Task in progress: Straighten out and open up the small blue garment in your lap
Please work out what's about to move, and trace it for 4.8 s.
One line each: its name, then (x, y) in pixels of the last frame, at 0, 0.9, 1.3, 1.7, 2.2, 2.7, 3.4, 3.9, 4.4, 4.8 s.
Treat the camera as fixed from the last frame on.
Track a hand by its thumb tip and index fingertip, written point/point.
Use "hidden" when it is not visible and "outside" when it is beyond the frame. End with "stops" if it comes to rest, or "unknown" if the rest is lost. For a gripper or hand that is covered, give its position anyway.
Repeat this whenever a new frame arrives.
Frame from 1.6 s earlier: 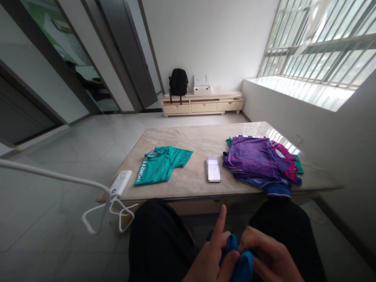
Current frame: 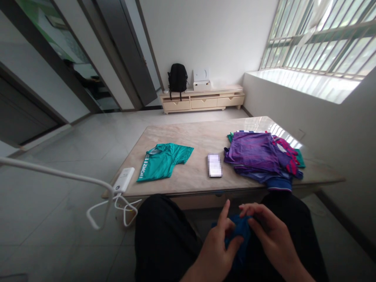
small blue garment: (238, 233) (237, 221) (238, 223) (238, 224) (234, 227) (232, 219) (228, 218) stops
left hand: (240, 239)/(228, 203) (216, 220)/(218, 220) (230, 230)/(227, 224) (227, 227)/(228, 221) (219, 223)/(222, 211) (197, 221)/(209, 215) (183, 207)/(190, 204) (184, 204)/(186, 201) (184, 204)/(188, 199) (184, 216)/(195, 214)
right hand: (247, 217)/(246, 218) (254, 209)/(253, 207) (253, 210)/(252, 207) (251, 212)/(250, 211) (248, 218)/(246, 218) (259, 205)/(258, 203) (262, 212)/(261, 209) (260, 212)/(259, 209) (260, 205)/(259, 202) (261, 202)/(260, 199)

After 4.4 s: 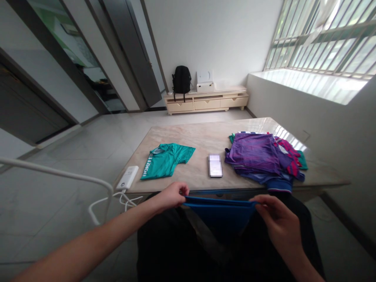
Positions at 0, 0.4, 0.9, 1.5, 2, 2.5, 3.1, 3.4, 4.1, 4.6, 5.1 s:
small blue garment: (222, 215) (222, 214) (220, 215) (218, 215) (225, 215) (226, 215) (227, 215) (226, 216) (232, 211) (238, 208) (247, 233)
left hand: (183, 202)/(188, 197) (183, 212)/(194, 211) (175, 208)/(184, 209) (164, 210)/(172, 213) (169, 204)/(175, 212) (173, 213)/(176, 225) (181, 215)/(182, 219) (181, 217)/(182, 219) (181, 207)/(186, 190) (187, 202)/(189, 198) (174, 227)/(178, 223)
right hand: (256, 204)/(255, 201) (257, 201)/(256, 199) (259, 201)/(259, 197) (267, 204)/(271, 199) (273, 205)/(277, 201) (276, 204)/(279, 199) (281, 200)/(281, 192) (282, 201)/(281, 195) (296, 197)/(296, 193) (301, 197)/(304, 190) (327, 210)/(323, 198)

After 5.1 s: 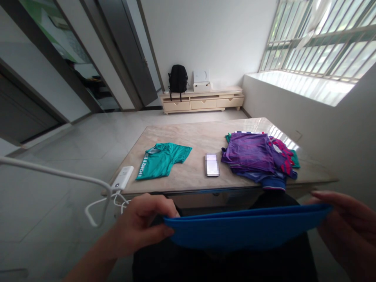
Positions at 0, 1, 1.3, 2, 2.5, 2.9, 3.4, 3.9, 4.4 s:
small blue garment: (244, 230) (233, 208) (233, 212) (234, 246) (239, 247) (242, 257) (240, 258) (236, 223) (241, 214)
left hand: (171, 227)/(175, 222) (176, 198)/(173, 192) (179, 188)/(177, 184) (227, 229)/(229, 194) (232, 239)/(234, 194) (235, 246)/(246, 199) (233, 247)/(248, 200) (235, 234)/(230, 206) (224, 215)/(233, 201)
right hand: (319, 206)/(315, 194) (290, 214)/(293, 214) (285, 219)/(285, 221) (240, 223)/(237, 223) (240, 226)/(238, 232) (239, 229)/(243, 231) (235, 227)/(231, 223) (251, 210)/(249, 207) (257, 202)/(257, 197)

